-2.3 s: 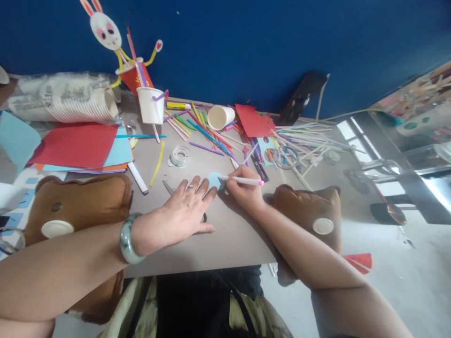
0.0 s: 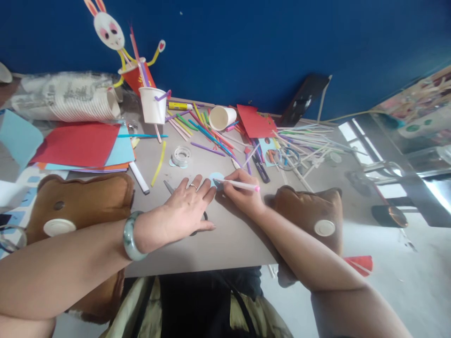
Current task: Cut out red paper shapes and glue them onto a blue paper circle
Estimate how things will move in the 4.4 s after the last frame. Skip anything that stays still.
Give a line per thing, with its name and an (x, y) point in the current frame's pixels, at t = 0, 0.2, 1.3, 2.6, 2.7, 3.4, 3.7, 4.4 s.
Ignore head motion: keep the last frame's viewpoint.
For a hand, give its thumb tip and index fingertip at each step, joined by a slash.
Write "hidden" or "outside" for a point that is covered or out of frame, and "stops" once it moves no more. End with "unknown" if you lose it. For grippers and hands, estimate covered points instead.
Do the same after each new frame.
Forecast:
white marker with pink end: (239, 185) (239, 185) (239, 186) (238, 186) (238, 186) (245, 184) stops
right hand: (225, 182)/(227, 184) (225, 182)/(227, 185) (226, 183)/(227, 185) (226, 183)/(226, 186) (226, 183)/(227, 185) (231, 180)/(233, 183) stops

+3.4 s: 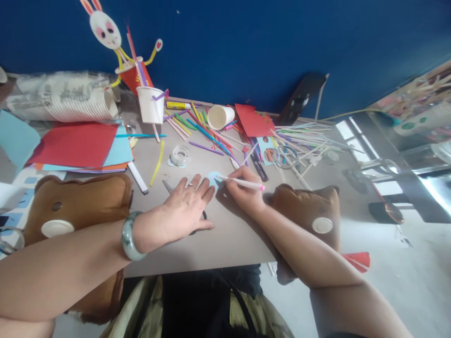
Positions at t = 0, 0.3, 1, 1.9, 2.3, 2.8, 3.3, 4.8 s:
white marker with pink end: (243, 183) (246, 180) (243, 181) (244, 181) (261, 181) (261, 184) (241, 184) (238, 184)
right hand: (230, 179)/(231, 182) (235, 178)/(236, 182) (231, 179)/(233, 182) (234, 178)/(235, 182) (247, 174)/(248, 178) (244, 177)/(247, 181) (226, 181)/(229, 184) (225, 182)/(227, 184)

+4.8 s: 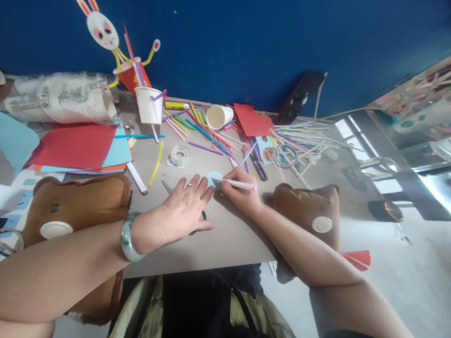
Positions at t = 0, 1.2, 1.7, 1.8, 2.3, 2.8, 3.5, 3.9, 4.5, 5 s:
white marker with pink end: (237, 184) (243, 181) (242, 181) (244, 180) (247, 180) (254, 181) stops
left hand: (212, 222)/(212, 186) (212, 221)/(212, 186) (212, 222)/(212, 186) (211, 222)/(212, 187) (211, 222)/(212, 187) (212, 220)/(212, 187) (216, 226)/(212, 191) (220, 228)/(211, 204) (215, 223)/(213, 188) (214, 223)/(211, 191)
right hand: (224, 181)/(227, 184) (231, 178)/(234, 182) (231, 178)/(233, 182) (232, 178)/(235, 182) (236, 176)/(238, 181) (240, 176)/(243, 180) stops

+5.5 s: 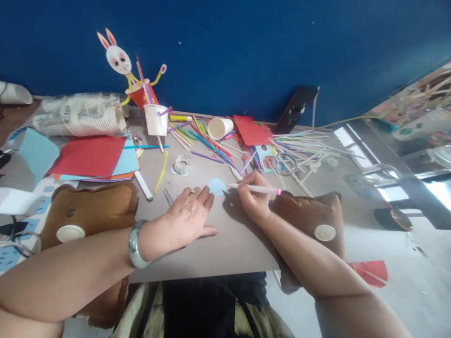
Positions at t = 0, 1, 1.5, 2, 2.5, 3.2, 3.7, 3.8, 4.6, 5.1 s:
white marker with pink end: (255, 189) (256, 188) (248, 186) (242, 185) (238, 188) stops
right hand: (240, 184)/(244, 188) (241, 184)/(244, 188) (237, 184)/(239, 189) (231, 184)/(233, 187) (225, 187)/(226, 188) (223, 187)/(224, 189) (225, 188)/(226, 190) stops

